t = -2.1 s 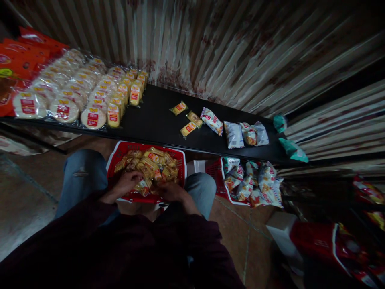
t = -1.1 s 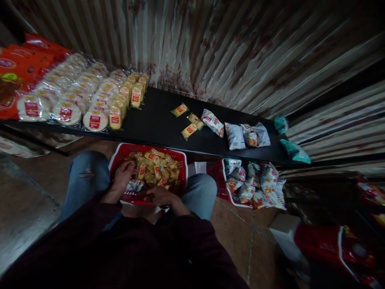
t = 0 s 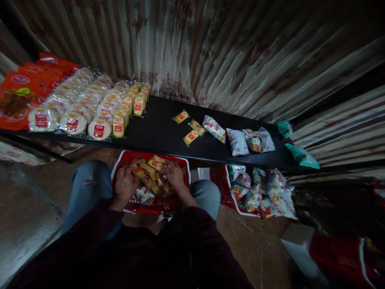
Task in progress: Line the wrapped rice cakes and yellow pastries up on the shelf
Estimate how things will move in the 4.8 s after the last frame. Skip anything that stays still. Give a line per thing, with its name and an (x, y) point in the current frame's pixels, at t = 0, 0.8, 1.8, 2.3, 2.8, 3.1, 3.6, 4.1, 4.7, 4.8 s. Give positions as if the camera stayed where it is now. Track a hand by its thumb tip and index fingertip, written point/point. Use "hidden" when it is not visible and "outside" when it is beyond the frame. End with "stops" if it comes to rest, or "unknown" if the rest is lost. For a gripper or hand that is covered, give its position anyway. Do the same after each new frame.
yellow wrapped pastry: hidden hidden hidden (148, 161) (153, 168) (152, 167) (150, 159) (149, 162) (146, 161) (146, 159)
right hand: (166, 168)/(165, 163) (164, 177)/(165, 168) (147, 169)/(149, 160) (152, 166)/(151, 161) (154, 169)/(153, 165) (156, 165)/(154, 163) (150, 164)/(152, 159) (153, 167)/(154, 161) (154, 163)/(152, 157) (155, 163)/(152, 157)

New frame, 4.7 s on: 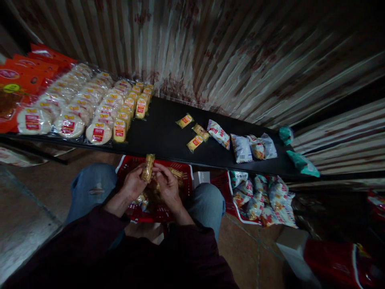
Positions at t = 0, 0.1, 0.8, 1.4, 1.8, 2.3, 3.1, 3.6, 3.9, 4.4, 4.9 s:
yellow wrapped pastry: (148, 169) (148, 167) (151, 158) (152, 144) (152, 133) (150, 120) (143, 111) (140, 110) stops
left hand: (146, 167)/(149, 164) (146, 167)/(149, 163) (149, 159)/(149, 155) (144, 148)/(146, 144) (146, 139)/(148, 135) (147, 125)/(147, 119) (146, 125)/(147, 115) stops
right hand: (157, 172)/(154, 165) (158, 172)/(155, 165) (151, 172)/(156, 160) (153, 157)/(155, 146) (153, 142)/(155, 133) (151, 128)/(155, 123) (147, 121)/(146, 115) (145, 121)/(144, 115) (146, 122)/(144, 115) (151, 121)/(148, 111) (148, 119)/(146, 107)

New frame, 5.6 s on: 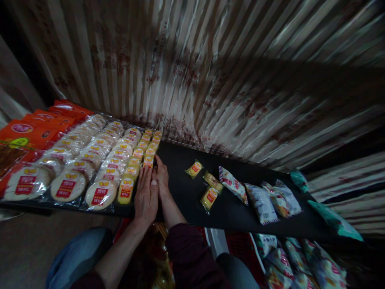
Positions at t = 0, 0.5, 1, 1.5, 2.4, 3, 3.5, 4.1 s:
yellow wrapped pastry: hidden hidden hidden hidden (179, 269) (183, 250) (184, 232) (183, 231)
left hand: (154, 183)/(153, 168) (159, 193)/(164, 182) (177, 257)/(183, 245) (157, 273)/(163, 248) (183, 256)/(180, 249) (179, 238)/(175, 220) (177, 227)/(171, 215) (178, 224)/(176, 207)
right hand: (155, 169)/(154, 156) (162, 190)/(157, 180) (177, 249)/(172, 237) (160, 278)/(156, 251) (189, 273)/(176, 257) (199, 263)/(189, 242) (194, 253)/(192, 233) (193, 267)/(191, 239)

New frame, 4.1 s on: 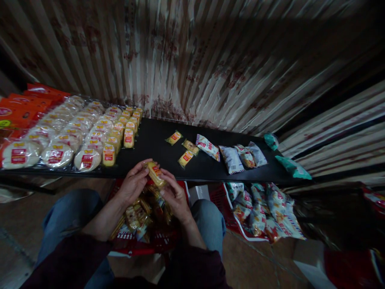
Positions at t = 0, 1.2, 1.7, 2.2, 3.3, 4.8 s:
yellow wrapped pastry: (156, 174) (160, 170) (161, 169) (164, 169) (161, 171) (153, 167)
left hand: (151, 170)/(152, 161) (154, 175)/(153, 163) (157, 182)/(158, 172) (162, 189)/(165, 175) (159, 185)/(159, 173) (151, 177)/(153, 171)
right hand: (161, 193)/(161, 178) (174, 181)/(178, 168) (172, 182)/(174, 169) (173, 183)/(172, 167) (170, 184)/(169, 170) (167, 183)/(163, 172)

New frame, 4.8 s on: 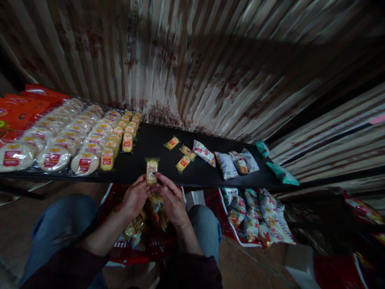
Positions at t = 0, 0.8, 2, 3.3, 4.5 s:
yellow wrapped pastry: (152, 171) (144, 165) (136, 155) (131, 147) (128, 146)
left hand: (150, 181)/(151, 175) (144, 180)/(144, 172) (134, 168)/(132, 157) (128, 162)/(128, 152) (130, 160)/(129, 149)
right hand: (166, 187)/(162, 176) (147, 183)/(141, 177) (135, 164)/(137, 161) (130, 155)/(132, 151) (138, 153)/(135, 148)

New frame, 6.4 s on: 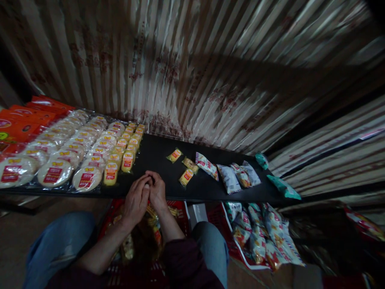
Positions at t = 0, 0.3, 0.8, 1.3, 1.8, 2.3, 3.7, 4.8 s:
yellow wrapped pastry: hidden hidden hidden hidden hidden (140, 232) (144, 226) (155, 227)
left hand: (146, 186)/(151, 178) (153, 198)/(157, 190) (149, 228)/(155, 226) (134, 244)/(137, 226) (138, 235)/(149, 226) (142, 218)/(147, 207) (146, 221)/(145, 217) (159, 223)/(157, 216)
right hand: (149, 178)/(145, 173) (155, 189)/(151, 183) (154, 228)/(148, 223) (139, 240)/(135, 237) (143, 233)/(141, 230) unknown

